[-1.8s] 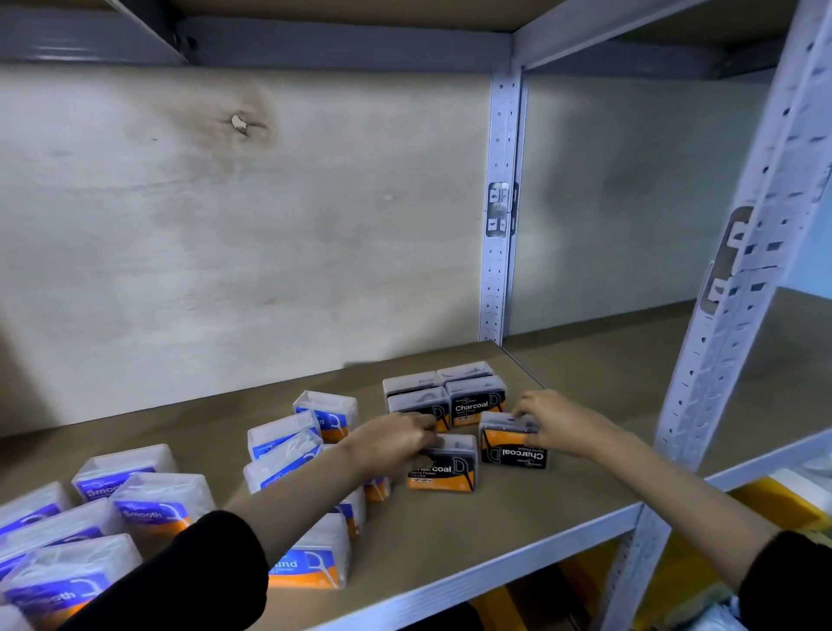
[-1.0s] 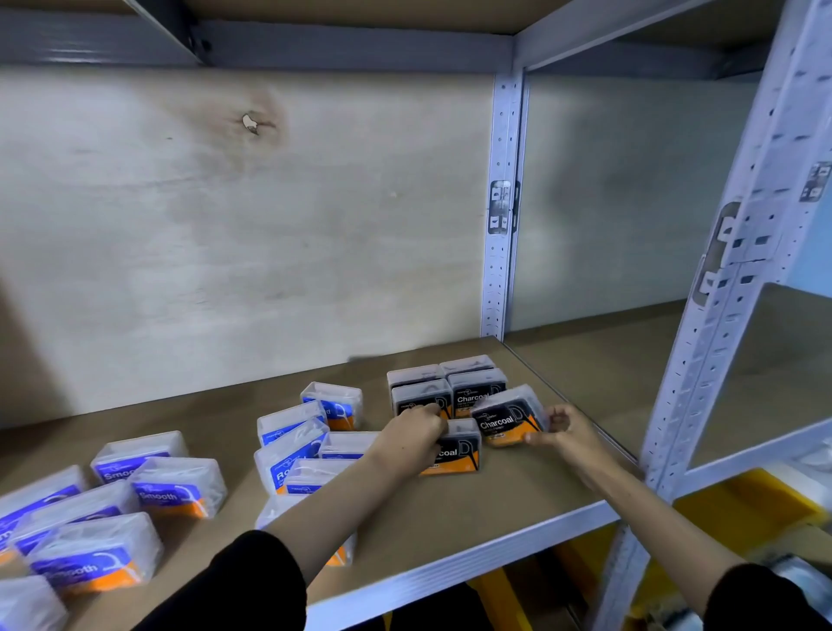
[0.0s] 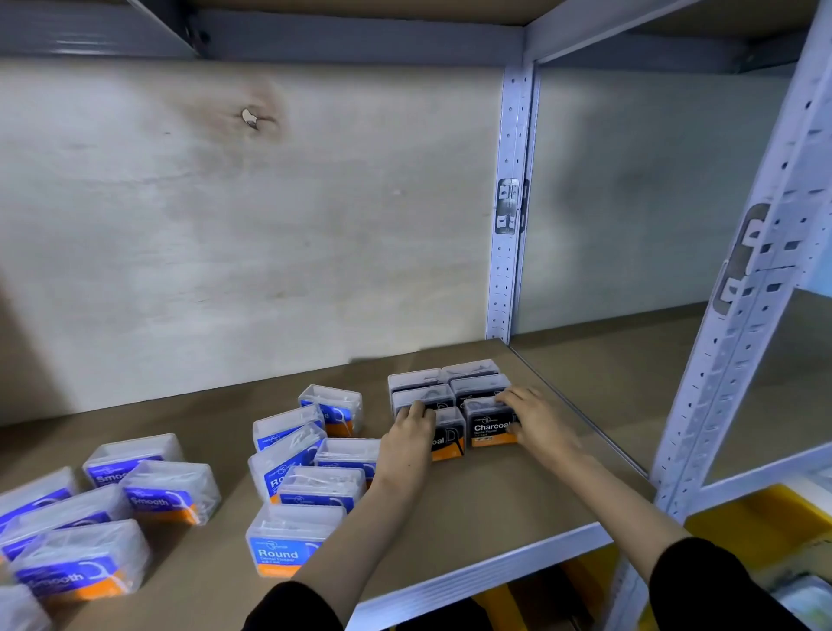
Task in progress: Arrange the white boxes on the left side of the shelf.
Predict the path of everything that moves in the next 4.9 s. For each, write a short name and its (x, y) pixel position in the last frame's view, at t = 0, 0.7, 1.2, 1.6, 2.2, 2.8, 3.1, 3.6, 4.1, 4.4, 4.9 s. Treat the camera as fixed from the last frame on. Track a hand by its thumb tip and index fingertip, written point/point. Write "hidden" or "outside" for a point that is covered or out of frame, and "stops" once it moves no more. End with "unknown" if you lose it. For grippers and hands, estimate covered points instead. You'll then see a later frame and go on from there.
left hand: (420, 429)/(428, 408) (420, 427)/(426, 406) (421, 425)/(426, 399) (427, 426)/(429, 386) (429, 435)/(426, 374) (432, 436)/(426, 373) (436, 436)/(435, 377) (432, 426)/(434, 380) (432, 426)/(435, 381) (432, 426)/(435, 379) (428, 416)/(431, 394)
right hand: (509, 417)/(493, 387) (502, 415)/(487, 389) (499, 412)/(484, 385) (490, 413)/(480, 372) (488, 419)/(468, 360) (488, 421)/(469, 362) (492, 416)/(475, 372) (491, 412)/(473, 374) (490, 412)/(472, 374) (490, 411)/(472, 374) (500, 401)/(487, 388)

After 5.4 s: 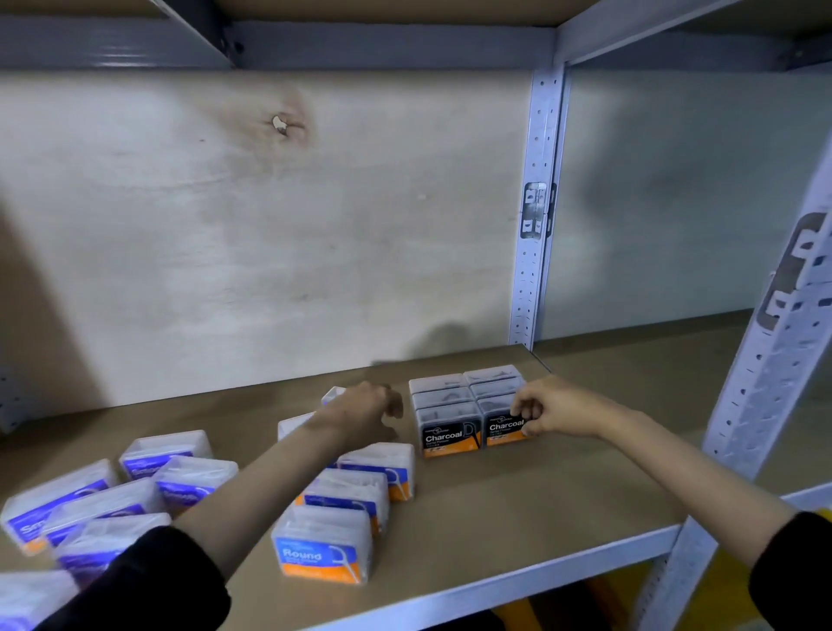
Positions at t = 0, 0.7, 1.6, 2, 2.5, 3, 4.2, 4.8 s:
white Round floss pick box: (334, 397) (334, 397) (349, 410) (351, 411) (334, 412) (328, 408) stops
white Round floss pick box: (294, 427) (294, 427) (302, 431) (277, 428) (277, 425) (271, 418) stops
white Round floss pick box: (310, 462) (310, 462) (310, 462) (310, 462) (310, 462) (312, 465) (276, 447) (267, 443)
white Round floss pick box: (378, 468) (378, 468) (378, 468) (378, 468) (378, 468) (376, 467) (338, 434) (337, 428)
left hand: (397, 425)/(399, 407) (253, 441)/(262, 422) (301, 427)/(312, 405) (275, 425)/(290, 397) (279, 422)/(294, 394) (313, 463)/(322, 432) (277, 448)/(288, 412) (275, 561)/(300, 540)
right hand: (521, 427)/(511, 412) (404, 444)/(398, 428) (351, 409)/(352, 385) (353, 409)/(349, 382) (340, 410)/(335, 386) (388, 466)/(373, 442) (341, 428)/(338, 403) (364, 490)/(345, 461)

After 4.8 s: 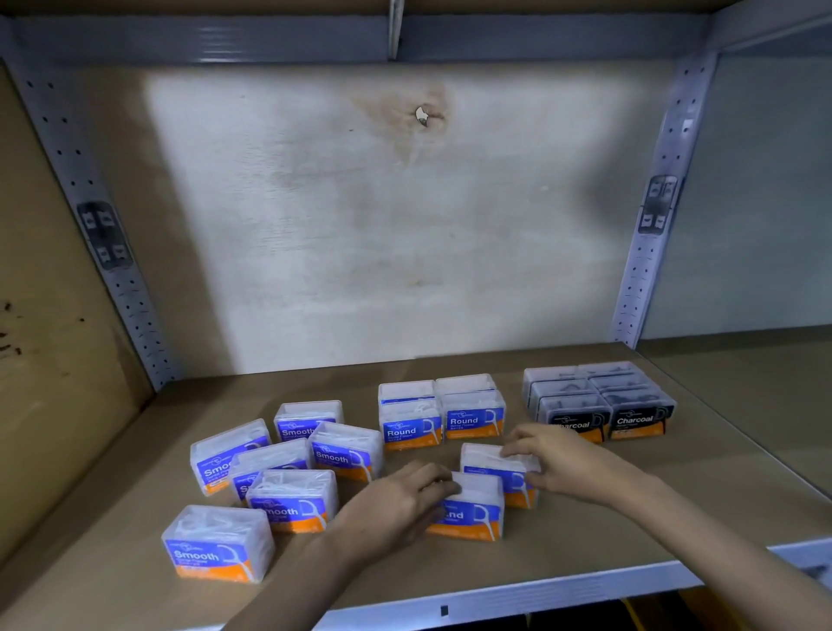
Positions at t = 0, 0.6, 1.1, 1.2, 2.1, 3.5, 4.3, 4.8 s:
white Round floss pick box: (501, 472) (500, 455) (484, 443) (484, 442) (478, 438) stops
white Round floss pick box: (463, 507) (435, 468) (414, 454) stops
left hand: (447, 523)/(461, 507) (423, 458)/(438, 423) (399, 448)/(412, 416) (401, 447)/(412, 416) (399, 452)/(404, 418) (388, 411)/(387, 395) (378, 423)/(370, 404) (386, 422)/(376, 402)
right hand: (514, 468)/(487, 439) (513, 444)/(493, 418) (497, 434)/(478, 408) (495, 432)/(477, 408) (490, 429)/(473, 406) (513, 380)/(499, 383) (503, 398)/(482, 398) (501, 397)/(484, 394)

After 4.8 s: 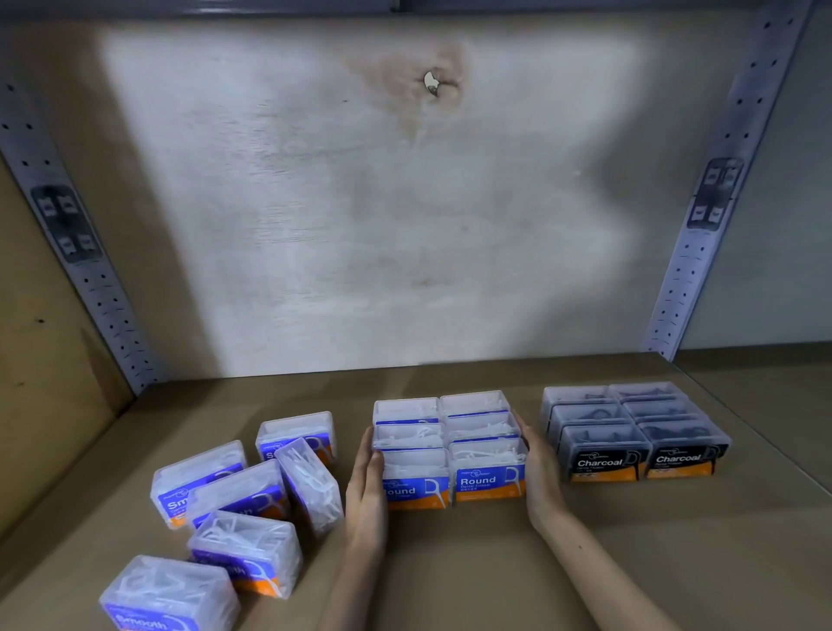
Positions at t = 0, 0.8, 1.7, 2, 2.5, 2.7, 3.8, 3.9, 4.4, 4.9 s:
white Round floss pick box: (412, 480) (412, 482) (412, 472) (412, 473) (413, 473) (412, 474) (386, 478) stops
white Smooth floss pick box: (296, 436) (296, 436) (296, 436) (296, 436) (296, 436) (296, 436) (296, 436) (295, 435) (294, 438) (261, 440)
white Smooth floss pick box: (199, 481) (199, 481) (199, 481) (199, 481) (199, 481) (199, 481) (199, 481) (195, 484) (197, 460) (190, 450)
left hand: (380, 449)/(371, 422) (404, 487)/(416, 439) (400, 533)/(413, 472) (408, 471)/(417, 427) (403, 535)/(414, 474) (407, 474)/(418, 432) (169, 474)/(187, 452) (177, 474)/(198, 441) (181, 459)/(205, 425) (183, 448)/(205, 414)
right hand: (516, 423)/(496, 418) (498, 468)/(481, 430) (496, 459)/(479, 426) (496, 460)/(480, 426) (497, 462)/(480, 428) (494, 459)/(478, 429) (299, 444)/(296, 428) (293, 429)/(291, 412) (286, 438)/(291, 425) (257, 434)/(260, 420)

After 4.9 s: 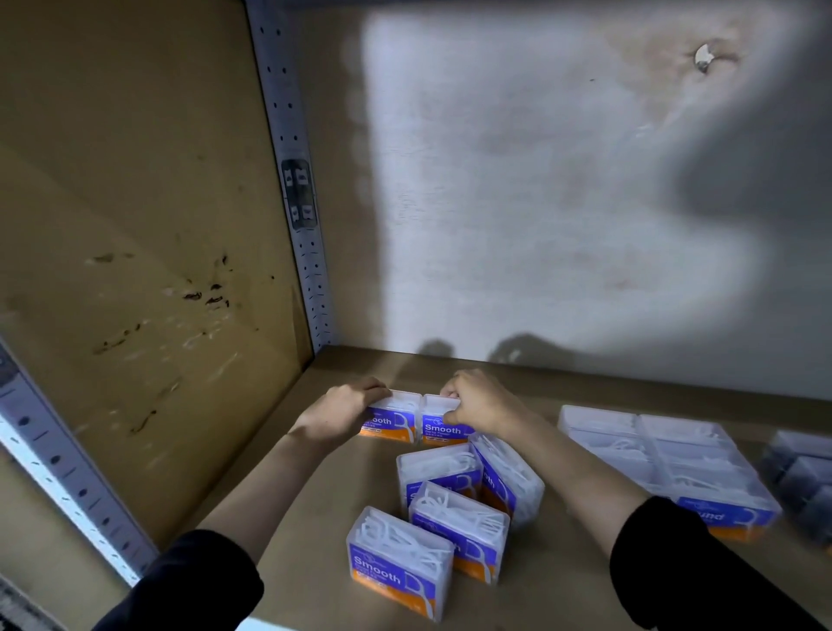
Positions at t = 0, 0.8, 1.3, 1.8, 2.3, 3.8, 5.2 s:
white Smooth floss pick box: (450, 420) (456, 418) (456, 418) (456, 418) (456, 418) (456, 418) (466, 405)
white Smooth floss pick box: (389, 416) (388, 407) (388, 407) (388, 407) (388, 407) (388, 407) (399, 397)
white Smooth floss pick box: (507, 480) (490, 480) (466, 461) (448, 445) (452, 436) (452, 436) (464, 425)
white Smooth floss pick box: (439, 472) (396, 473) (380, 453) (381, 443) (377, 428) (377, 428) (393, 417)
white Smooth floss pick box: (459, 531) (459, 531) (459, 531) (459, 531) (459, 532) (445, 469) (460, 466)
white Smooth floss pick box: (399, 562) (399, 562) (399, 562) (399, 562) (399, 562) (399, 562) (383, 456)
left hand: (380, 413)/(394, 384) (411, 451)/(416, 429) (368, 458)/(386, 426) (381, 437)/(396, 403) (392, 490)/(393, 485) (311, 413)/(318, 399) (371, 405)/(397, 413)
right hand: (446, 413)/(444, 400) (489, 476)/(482, 436) (479, 456)/(465, 420) (465, 438)/(450, 413) (450, 486)/(437, 466) (502, 423)/(491, 413) (500, 409)/(468, 415)

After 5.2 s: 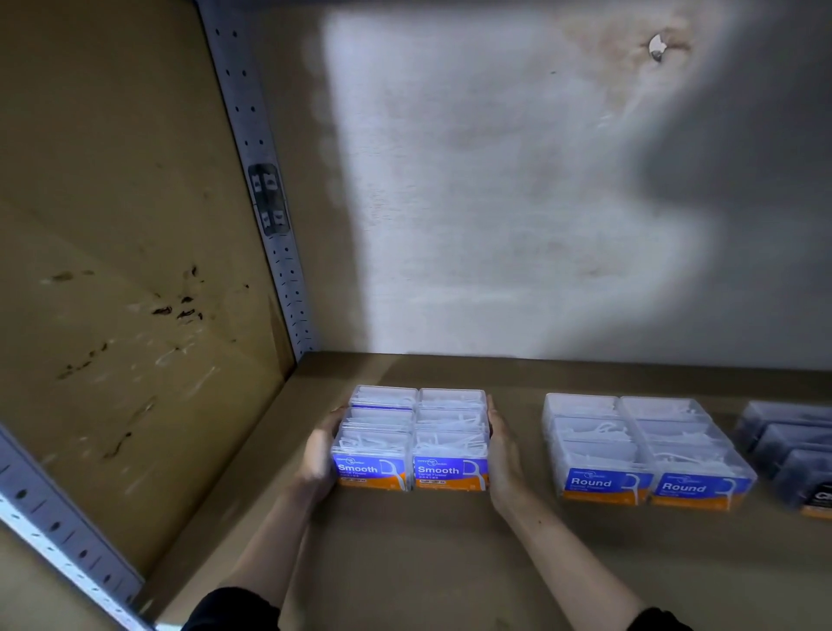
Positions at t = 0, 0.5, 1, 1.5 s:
left hand: (357, 409)/(384, 414) (369, 476)/(365, 430) (364, 469)/(368, 436) (363, 471)/(367, 437)
right hand: (485, 403)/(455, 410) (456, 464)/(457, 429) (465, 455)/(451, 429) (469, 460)/(455, 435)

